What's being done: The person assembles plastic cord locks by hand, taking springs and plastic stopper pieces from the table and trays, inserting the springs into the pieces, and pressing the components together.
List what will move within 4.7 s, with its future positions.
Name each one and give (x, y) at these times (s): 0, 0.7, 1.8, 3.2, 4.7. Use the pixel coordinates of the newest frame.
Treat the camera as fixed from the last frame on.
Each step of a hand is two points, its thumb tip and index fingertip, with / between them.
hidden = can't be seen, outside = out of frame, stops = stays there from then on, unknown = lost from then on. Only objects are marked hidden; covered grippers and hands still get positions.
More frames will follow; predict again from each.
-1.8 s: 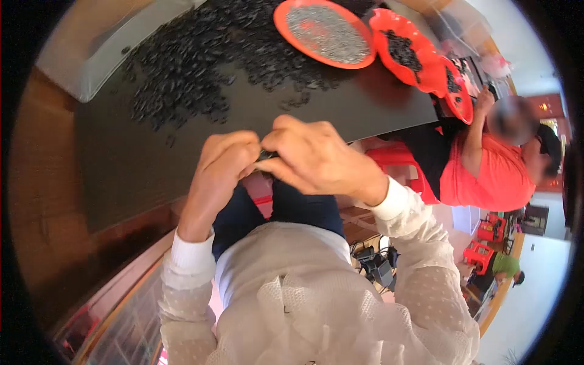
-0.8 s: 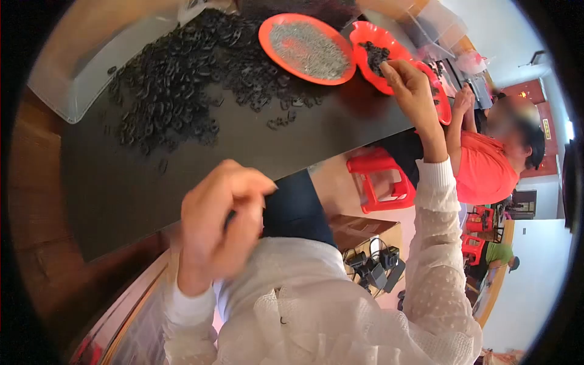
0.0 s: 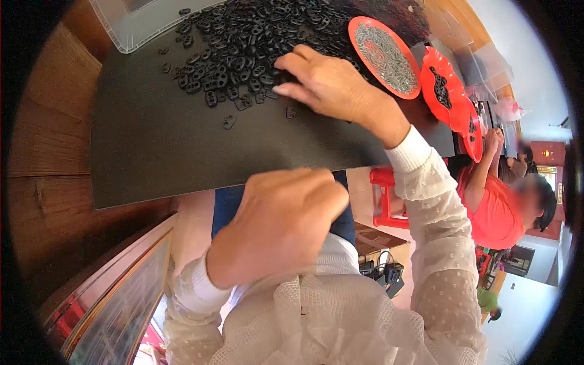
left hand: (318, 208)/(327, 208) (294, 176)/(299, 183) (298, 176)/(300, 179) (311, 112)/(314, 121) (304, 156)/(310, 156)
right hand: (282, 89)/(286, 68) (322, 89)/(317, 80) (312, 75)/(307, 65) (343, 147)/(346, 129) (325, 150)/(324, 137)

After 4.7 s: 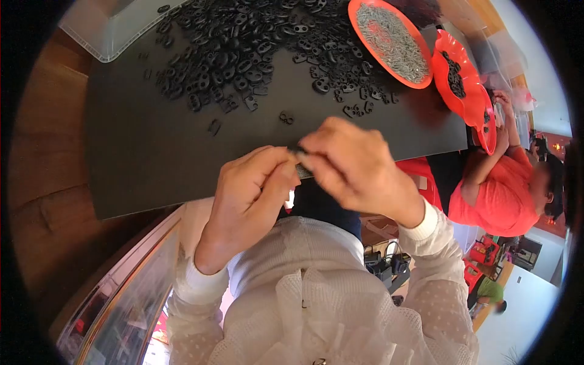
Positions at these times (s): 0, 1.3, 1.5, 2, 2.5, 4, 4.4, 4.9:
black plastic cord lock plunger: (297, 151) (305, 160) (318, 162) (325, 157) (332, 153) (329, 157) (322, 159) (313, 173)
small metal spring: hidden hidden hidden hidden hidden (360, 117) (331, 150) (316, 170)
left hand: (290, 167)/(298, 165) (305, 168)/(295, 160) (319, 166)/(312, 165) (331, 173)/(330, 176) (328, 158)/(329, 162) (321, 151)/(323, 160) (307, 156)/(311, 166) (295, 171)/(310, 172)
right hand: (314, 160)/(312, 146) (320, 155)/(315, 160) (330, 156)/(325, 165) (350, 158)/(353, 161) (382, 39)/(388, 38) (352, 95)/(350, 77) (314, 127)/(316, 100) (299, 146)/(300, 110)

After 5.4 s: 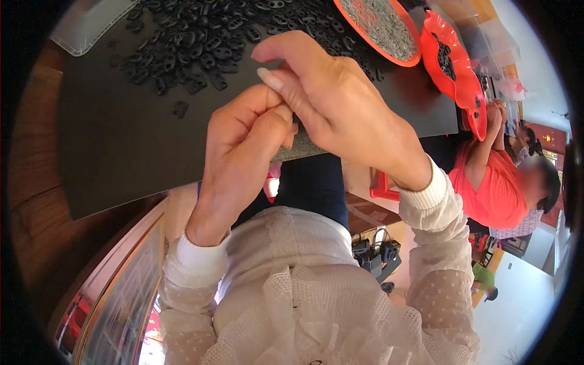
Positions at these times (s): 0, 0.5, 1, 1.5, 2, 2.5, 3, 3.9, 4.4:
black plastic cord lock plunger: (304, 115) (302, 92) (295, 91) (305, 97) (304, 101) (309, 107) (313, 114) (313, 116) (312, 124)
small metal spring: hidden hidden hidden hidden hidden hidden (319, 95) (318, 109) (317, 117)
left hand: (279, 114)/(293, 125) (289, 89)/(300, 98) (284, 89)/(294, 101) (297, 92)/(301, 108) (294, 93)/(305, 100) (301, 103)/(305, 113) (301, 109)/(308, 120) (304, 112)/(309, 125) (299, 121)/(305, 134)
right hand: (268, 85)/(278, 60) (286, 65)/(286, 70) (313, 52)/(312, 64) (391, 19)/(389, 15) (378, 19)/(388, 22) (355, 48)/(368, 65) (325, 85)/(329, 99) (315, 102)/(324, 106) (325, 107)/(325, 114)

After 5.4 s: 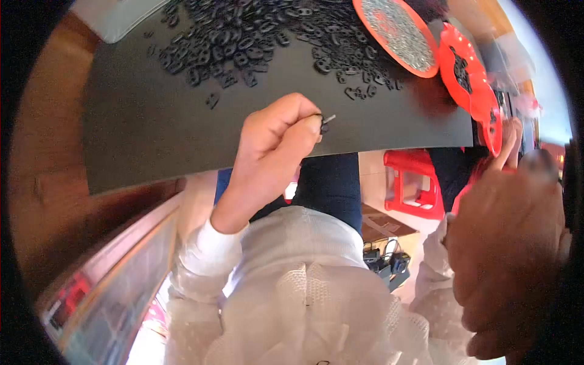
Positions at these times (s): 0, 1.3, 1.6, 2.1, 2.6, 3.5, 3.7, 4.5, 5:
right hand: (384, 195)/(387, 191) (350, 55)/(351, 51) (308, 23)/(303, 16) (347, 70)/(352, 60) (359, 59)/(354, 50) (329, 48)/(314, 29) (345, 44)/(332, 31) (317, 50)/(322, 41) (345, 64)/(350, 86)

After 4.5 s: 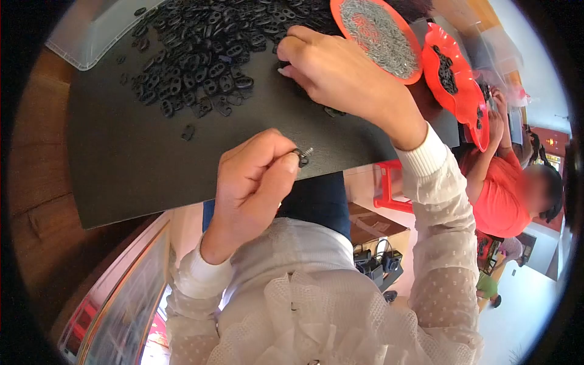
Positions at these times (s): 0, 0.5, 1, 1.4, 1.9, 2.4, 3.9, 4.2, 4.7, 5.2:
black plastic cord lock plunger: (301, 159) (294, 154) (300, 160) (303, 159) (304, 156) (303, 149) (313, 170) (312, 168) (312, 176) (320, 176)
black oval cord lock housing: hidden (316, 103) (321, 149) (319, 151) (311, 156) (305, 138) (314, 163) (315, 164) (315, 171) (323, 173)
left hand: (288, 157)/(288, 164) (281, 153)/(288, 159) (293, 160)/(296, 164) (294, 158)/(295, 168) (300, 157)/(298, 168) (286, 149)/(296, 150) (300, 148)/(292, 176) (300, 156)/(290, 182) (306, 159)/(295, 181) (333, 179)/(308, 176)
right hand: (291, 68)/(295, 57) (317, 91)/(325, 110) (320, 141)/(327, 148) (315, 145)/(329, 148) (308, 146)/(322, 150) (295, 171)/(305, 132) (311, 188)/(330, 160) (306, 182)/(320, 159) (326, 171)/(329, 171) (335, 164)/(341, 188)

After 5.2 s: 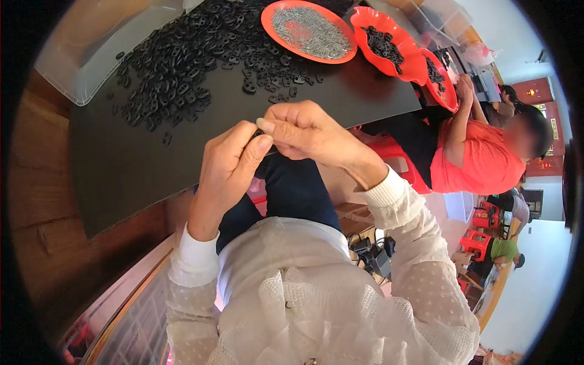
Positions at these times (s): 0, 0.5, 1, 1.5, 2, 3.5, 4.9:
black oval cord lock housing: (261, 135) (266, 134) (255, 132) (339, 70) (396, 38) hidden hidden
left hand: (272, 139)/(255, 145) (256, 125)/(252, 152) (243, 128)/(240, 149) (253, 122)/(246, 153) (254, 130)/(247, 155) (258, 135)/(245, 159) (257, 113)/(256, 125)
right hand: (263, 122)/(279, 144) (265, 120)/(279, 138) (255, 149)/(265, 125) (292, 113)/(297, 109) (393, 44)/(397, 34) (231, 64)/(231, 58) (270, 104)/(275, 110)

